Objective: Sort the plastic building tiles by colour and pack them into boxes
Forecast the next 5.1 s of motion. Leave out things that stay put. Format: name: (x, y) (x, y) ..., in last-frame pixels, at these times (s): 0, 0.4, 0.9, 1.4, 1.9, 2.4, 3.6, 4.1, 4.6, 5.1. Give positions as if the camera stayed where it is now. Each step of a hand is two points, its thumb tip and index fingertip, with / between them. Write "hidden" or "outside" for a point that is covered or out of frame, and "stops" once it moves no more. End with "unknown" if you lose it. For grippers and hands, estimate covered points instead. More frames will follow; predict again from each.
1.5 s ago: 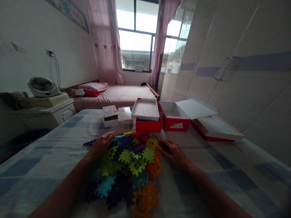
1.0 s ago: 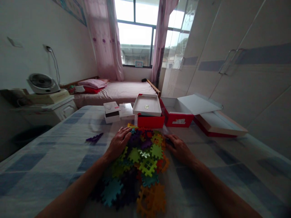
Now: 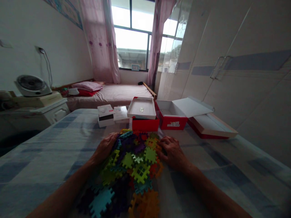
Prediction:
dark purple window tile: (168, 146) (170, 149) (172, 153) stops
yellow cut-out tile: (156, 143) (163, 144) (175, 138) (206, 144) (198, 151) (213, 150) (225, 157) stops
lime green window tile: hidden hidden hidden hidden hidden hidden (149, 145) (168, 147) stops
yellow cut-out tile: hidden hidden hidden hidden hidden (153, 146) (163, 141) (161, 162) (207, 149) (213, 152)
left hand: (117, 134)/(122, 135) (116, 135)/(122, 136) (117, 136)/(121, 137) (117, 135)/(122, 136) (117, 136)/(121, 137) (117, 136)/(121, 137) (143, 147)/(148, 143) (119, 137)/(122, 133) (112, 132)/(118, 135) (118, 136)/(121, 129)
right hand: (158, 151)/(157, 144) (169, 138)/(163, 145) (178, 136)/(174, 137) (203, 140)/(203, 140) (172, 146)/(166, 141) (208, 147)/(207, 144) (163, 148)/(159, 137) (165, 170)/(158, 156) (207, 152)/(206, 142) outside/(150, 187)

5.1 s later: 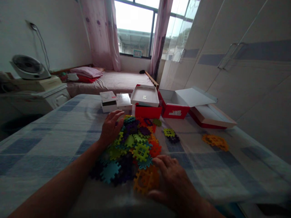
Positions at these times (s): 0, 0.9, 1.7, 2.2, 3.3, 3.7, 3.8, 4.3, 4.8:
bunch of yellow tiles: (146, 180) (149, 173) (207, 144) (228, 138) (232, 142) (229, 147) stops
yellow window tile: hidden hidden (157, 160) (157, 160) (157, 160) (157, 160) (157, 160) (170, 150) (155, 141)
left hand: (123, 120)/(125, 114) (143, 144)/(144, 145) (145, 166)/(153, 151) (144, 154)/(152, 152) (145, 153)/(151, 152) (143, 145)/(144, 146) (141, 144)/(146, 144) (144, 152)/(149, 154) (140, 149)/(143, 152)
right hand: (152, 192)/(152, 163) (155, 175)/(152, 173) (208, 140)/(208, 139) (227, 133)/(226, 133) (232, 136)/(231, 140) (203, 139)/(202, 134) (180, 150)/(177, 142) (171, 148)/(169, 148) (155, 144)/(155, 142)

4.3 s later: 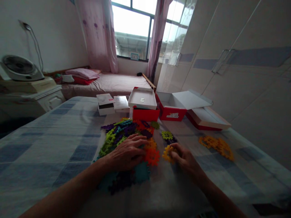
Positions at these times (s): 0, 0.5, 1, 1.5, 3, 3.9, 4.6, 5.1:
yellow window tile: (168, 153) (153, 144) (163, 142) (209, 141) (211, 142) hidden hidden hidden
yellow plastic tile: hidden hidden (153, 147) (153, 147) (159, 149) (204, 144) (204, 145) hidden
pair of yellow tiles: hidden hidden hidden hidden hidden (151, 149) (159, 149) (150, 136)
left hand: (142, 156)/(147, 158) (138, 153)/(141, 156) (139, 152)/(143, 154) (139, 151)/(144, 154) (140, 151)/(142, 152) (140, 149)/(141, 151) (140, 146)/(144, 143) (140, 146)/(143, 145)
right hand: (169, 151)/(167, 151) (153, 147)/(153, 145) (164, 144)/(165, 143) (208, 140)/(208, 139) (164, 153)/(162, 142) (199, 140)/(197, 137) (165, 147)/(164, 147) (151, 135)/(148, 132)

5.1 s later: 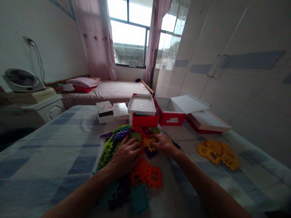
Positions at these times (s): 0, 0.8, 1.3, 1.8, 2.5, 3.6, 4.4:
pair of yellow tiles: (150, 144) (148, 143) (166, 136) (207, 147) (205, 150) hidden hidden
solid yellow tile: hidden hidden hidden hidden hidden (135, 145) (148, 148)
left hand: (140, 154)/(144, 153) (140, 154)/(145, 152) (140, 155)/(145, 152) (132, 147)/(136, 141) (110, 150)/(111, 150) (115, 149)/(116, 147) (137, 145)/(136, 142)
right hand: (151, 142)/(149, 138) (152, 142)/(151, 138) (167, 132)/(167, 131) (209, 137)/(209, 134) (130, 158)/(124, 152) (138, 143)/(135, 143) (152, 142)/(147, 134)

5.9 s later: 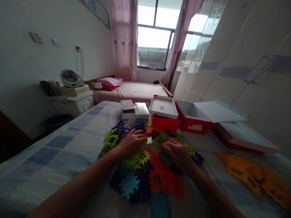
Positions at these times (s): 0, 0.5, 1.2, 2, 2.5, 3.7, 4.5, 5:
left hand: (141, 142)/(148, 141) (137, 137)/(142, 132) (133, 139)/(134, 133) (130, 176)/(140, 160) (124, 136)/(126, 136) (129, 146)/(129, 147) (126, 140)/(127, 141) (135, 129)/(138, 131)
right hand: (165, 146)/(162, 150) (158, 147)/(156, 140) (159, 150)/(156, 146) (163, 151)/(159, 149) (162, 149)/(158, 145) (146, 144)/(147, 136) (151, 147)/(149, 148) (147, 131)/(146, 131)

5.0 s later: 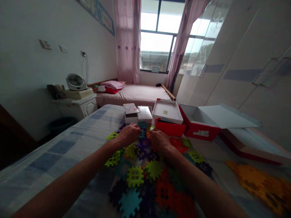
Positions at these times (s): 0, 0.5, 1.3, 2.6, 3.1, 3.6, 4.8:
bunch of yellow tiles: hidden hidden hidden outside (280, 195) (264, 183) outside
yellow arch tile: (151, 129) (152, 129) (161, 141) (261, 178) hidden hidden hidden
solid lime green tile: hidden hidden hidden (177, 174) (177, 174) (177, 174) (204, 160)
left hand: (138, 134)/(141, 136) (128, 156)/(131, 152) (129, 145)/(129, 146) (131, 133)/(130, 130) (128, 131)/(129, 129) (123, 131)/(123, 129) (131, 134)/(130, 133)
right hand: (151, 136)/(150, 137) (150, 138)/(150, 140) (165, 141)/(163, 140) outside/(288, 179) unknown

